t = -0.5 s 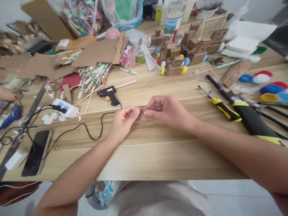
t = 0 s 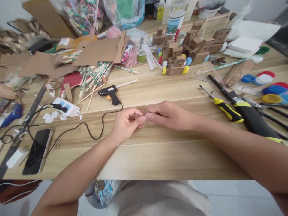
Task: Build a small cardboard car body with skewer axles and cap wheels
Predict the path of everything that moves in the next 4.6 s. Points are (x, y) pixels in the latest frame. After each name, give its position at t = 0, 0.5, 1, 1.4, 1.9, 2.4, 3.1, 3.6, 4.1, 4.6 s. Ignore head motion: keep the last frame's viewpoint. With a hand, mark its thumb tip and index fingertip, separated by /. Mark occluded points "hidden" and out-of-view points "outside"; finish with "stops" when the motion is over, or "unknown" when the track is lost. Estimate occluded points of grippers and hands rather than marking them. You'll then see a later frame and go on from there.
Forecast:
small folded cardboard strip: (144, 117) (145, 119) (145, 114) (141, 116) (143, 112) (141, 110) stops
left hand: (152, 117)/(143, 120) (152, 116)/(143, 118) (151, 118)/(143, 117) (152, 118)/(143, 121) (143, 117)/(143, 108) (139, 115)/(141, 107) (135, 115)/(136, 109) (137, 115)/(138, 108) (137, 115)/(138, 108) (137, 116)/(138, 104)
right hand: (146, 116)/(160, 121) (143, 112)/(154, 120) (144, 120)/(142, 113) (142, 119)/(138, 114) (145, 115)/(141, 111) (146, 114)/(147, 107) (149, 111)/(147, 107) (149, 111)/(147, 108) (148, 114)/(143, 106) (147, 113)/(145, 108)

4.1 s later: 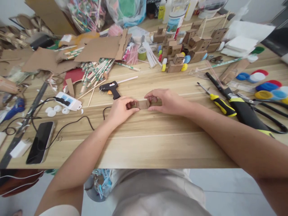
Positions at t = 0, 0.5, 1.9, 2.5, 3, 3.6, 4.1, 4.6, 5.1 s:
small folded cardboard strip: (142, 104) (141, 104) (141, 104) (141, 103) (140, 104) (140, 96) (138, 99) (130, 93) (128, 91)
yellow and black screwdriver: (218, 100) (218, 100) (218, 100) (218, 100) (218, 100) (218, 100) (218, 100) (195, 103) (157, 112)
left hand: (137, 109)/(138, 103) (137, 110)/(138, 100) (133, 111)/(136, 99) (136, 108)/(137, 95) (133, 107)/(137, 100) (140, 107)/(143, 103) (137, 103)/(135, 103) (133, 94)/(128, 95) (130, 92)/(128, 92)
right hand: (147, 108)/(143, 101) (146, 107)/(144, 103) (154, 105)/(144, 98) (146, 111)/(140, 99) (146, 108)/(140, 105) (140, 104)/(142, 102) (149, 96)/(145, 92) (180, 105)/(174, 98) (150, 112)/(145, 110)

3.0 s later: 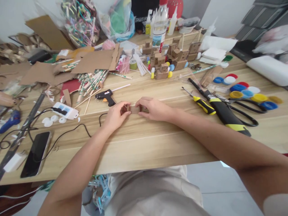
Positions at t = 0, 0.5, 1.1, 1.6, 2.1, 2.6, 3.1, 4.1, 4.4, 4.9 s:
small folded cardboard strip: (134, 109) (133, 102) (131, 105) (123, 100) (121, 98) (122, 99) (120, 97) (123, 96) (123, 97) (119, 98)
yellow and black screwdriver: (200, 101) (200, 101) (200, 101) (182, 105) (149, 116) (148, 116) (146, 117) (141, 117) (138, 116) (133, 112)
left hand: (128, 112)/(131, 106) (133, 112)/(135, 108) (130, 108)/(129, 109) (125, 100)/(122, 101) (123, 99)/(121, 99) (125, 99)/(122, 102) (124, 98)/(121, 104) (124, 97)/(125, 102) (122, 98)/(124, 101) (118, 96)/(120, 101)
right hand: (139, 113)/(134, 110) (133, 109)/(135, 108) (141, 102)/(137, 98) (167, 108)/(163, 102) (142, 116)/(138, 114) (144, 118)/(137, 114) (142, 118)/(138, 116) (136, 117)/(133, 119) (135, 114)/(131, 119) (131, 112)/(124, 118)

